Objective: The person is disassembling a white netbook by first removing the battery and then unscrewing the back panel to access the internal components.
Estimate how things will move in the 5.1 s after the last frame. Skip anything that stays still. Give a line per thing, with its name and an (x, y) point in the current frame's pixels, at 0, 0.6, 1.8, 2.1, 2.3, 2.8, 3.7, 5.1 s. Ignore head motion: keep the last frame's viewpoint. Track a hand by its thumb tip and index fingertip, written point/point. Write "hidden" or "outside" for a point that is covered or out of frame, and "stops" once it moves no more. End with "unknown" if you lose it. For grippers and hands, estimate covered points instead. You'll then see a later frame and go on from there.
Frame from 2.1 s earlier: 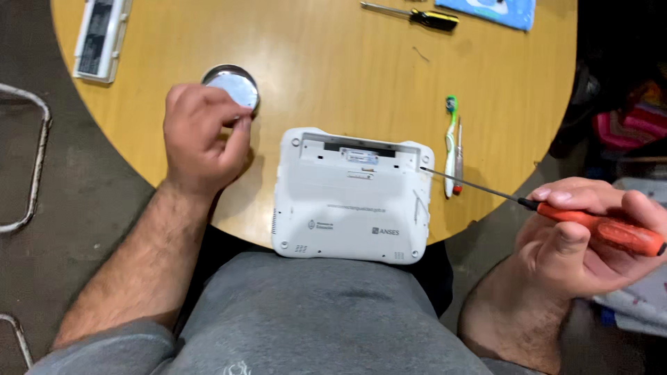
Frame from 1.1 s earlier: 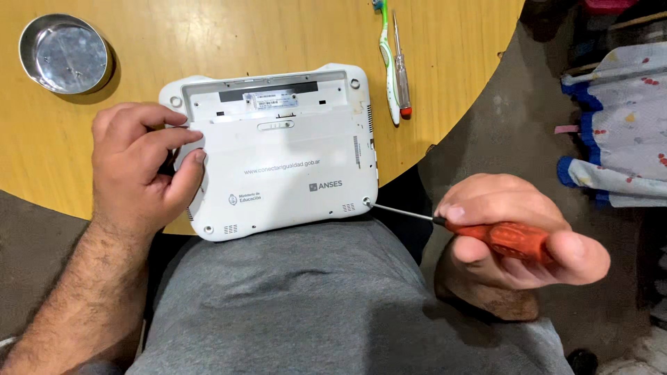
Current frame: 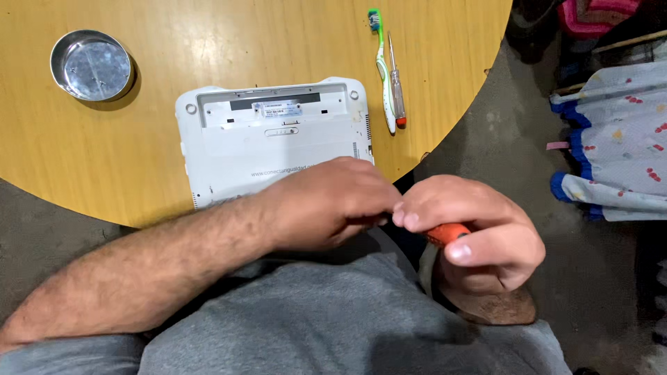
orange-handled screwdriver: (436, 232) (423, 215) (417, 222) (414, 221) (417, 220) (416, 221) (451, 224) (470, 221)
left hand: (381, 214)/(405, 213) (401, 223)/(408, 210) (390, 211)/(409, 218) (403, 228)/(388, 207) (397, 216)/(408, 213) (393, 210)/(407, 213) (334, 219)/(346, 183) (89, 82)/(76, 61)
right hand: (466, 253)/(457, 245) (426, 238)/(472, 195) (420, 241)/(442, 191) (408, 243)/(436, 192) (418, 239)/(435, 188) (416, 235)/(433, 188) (463, 247)/(496, 184) (511, 250)/(506, 208)

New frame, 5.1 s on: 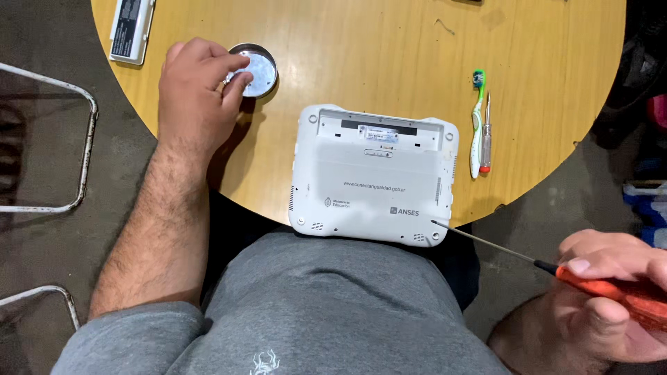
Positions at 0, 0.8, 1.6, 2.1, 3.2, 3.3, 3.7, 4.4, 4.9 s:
orange-handled screwdriver: (558, 272) (509, 272) (475, 252) (505, 253) (469, 247) (470, 247) (466, 246) (472, 245) (480, 249)
left hand: (249, 79)/(248, 62) (328, 236)/(332, 196) (336, 232)/(345, 185) (425, 239)/(446, 244) (449, 258)/(433, 238) (447, 258)/(437, 241) (448, 255)/(432, 235) (428, 237)/(446, 248) (397, 252)/(429, 195)
right hand: (607, 306)/(598, 270) (523, 307)/(610, 290) (497, 296)/(572, 279) (523, 282)/(515, 277) (463, 280)/(488, 241) (460, 275)/(487, 237) (461, 273)/(493, 235) (466, 269)/(495, 229) (476, 267)/(511, 215)

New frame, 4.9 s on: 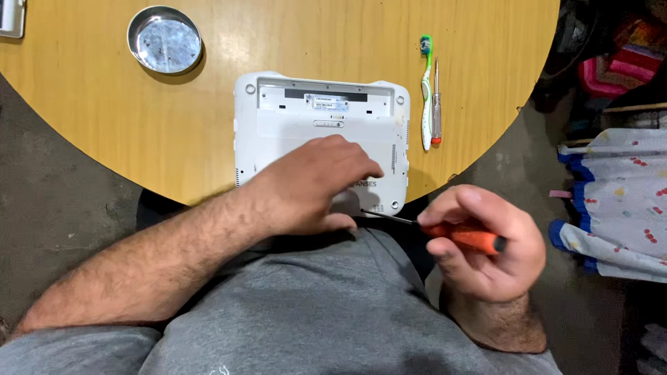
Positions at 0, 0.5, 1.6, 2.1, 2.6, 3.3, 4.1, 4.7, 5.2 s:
orange-handled screwdriver: (431, 228) (474, 246) (475, 240) (384, 241) (326, 237) (289, 235) (301, 240) stops
left hand: (353, 236)/(381, 174) (363, 230)/(370, 195) (158, 57)/(160, 52) (264, 212)/(262, 185) (262, 215)/(263, 192) (296, 223)/(321, 221) (297, 235)/(315, 226) (294, 222)/(316, 225) (297, 221)/(315, 224)
right hand: (429, 246)/(458, 190) (503, 276)/(573, 239) (510, 260)/(557, 222) (413, 272)/(454, 224) (336, 262)/(342, 217) (318, 286)/(296, 228) (302, 266)/(295, 213) (303, 264)/(293, 216) (302, 260)/(292, 212)

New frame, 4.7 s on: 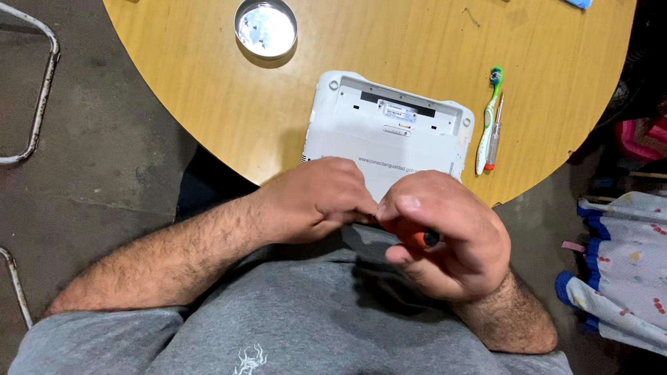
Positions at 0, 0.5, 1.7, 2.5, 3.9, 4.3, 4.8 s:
orange-handled screwdriver: (398, 227) (398, 225) (456, 235) (483, 240) (340, 198) (311, 196) (319, 192)
tiny screw: (315, 194) (315, 194) (315, 194) (315, 194) (306, 194) (301, 193) hidden
left hand: (365, 215)/(385, 221) (368, 214)/(383, 220) (351, 221)/(357, 189) (274, 27)/(273, 37) (300, 195)/(304, 181) (301, 199)/(308, 183) (307, 188)/(311, 208)
right hand: (393, 251)/(402, 203) (392, 248)/(402, 200) (479, 267)/(532, 215) (512, 274)/(579, 239) (340, 213)/(358, 199) (326, 233)/(315, 205) (336, 223)/(305, 220)

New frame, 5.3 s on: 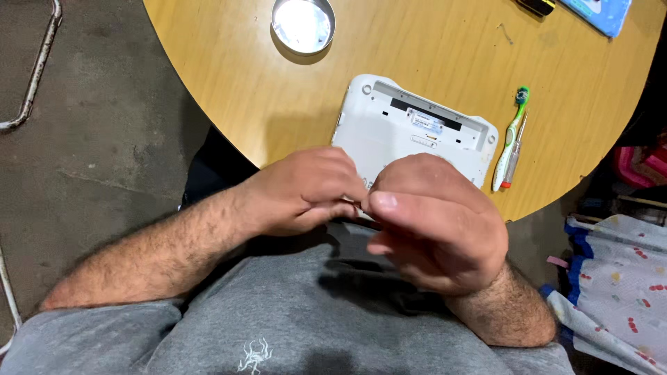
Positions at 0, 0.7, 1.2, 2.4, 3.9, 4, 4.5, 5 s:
orange-handled screwdriver: (375, 221) (372, 225) (373, 223) (423, 222) (524, 234) (521, 227) (472, 185) (463, 202)
left hand: (360, 214)/(364, 205) (357, 206)/(358, 211) (361, 212)/(358, 212) (332, 214)/(335, 187) (326, 104)/(326, 103) (325, 132)/(334, 120) (353, 151)/(366, 88) (357, 164)/(360, 87)
right hand: (368, 238)/(375, 199) (368, 245)/(369, 203) (363, 243)/(365, 199) (436, 254)/(471, 193) (580, 275)/(624, 239) (581, 267)/(608, 243) (517, 218)/(524, 210) (520, 227)/(518, 216)

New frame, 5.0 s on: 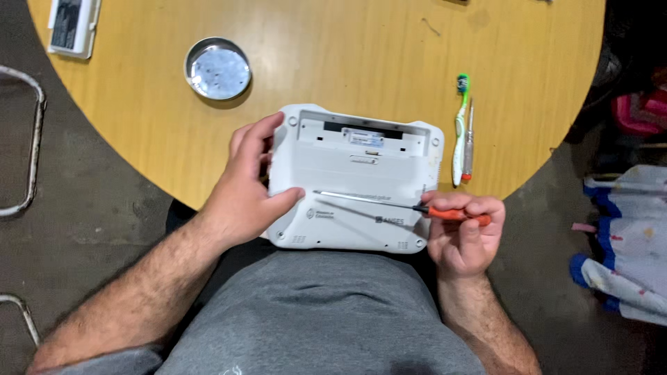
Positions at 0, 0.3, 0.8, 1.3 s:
orange-handled screwdriver: (415, 207) (422, 205) (515, 139) (490, 129)
left hand: (297, 194)/(282, 120) (286, 194)/(258, 125) (283, 195)/(261, 131) (284, 199)/(257, 137)
right hand: (474, 224)/(472, 211) (488, 237)/(481, 225) (511, 175)/(518, 167) (477, 175)/(475, 158)

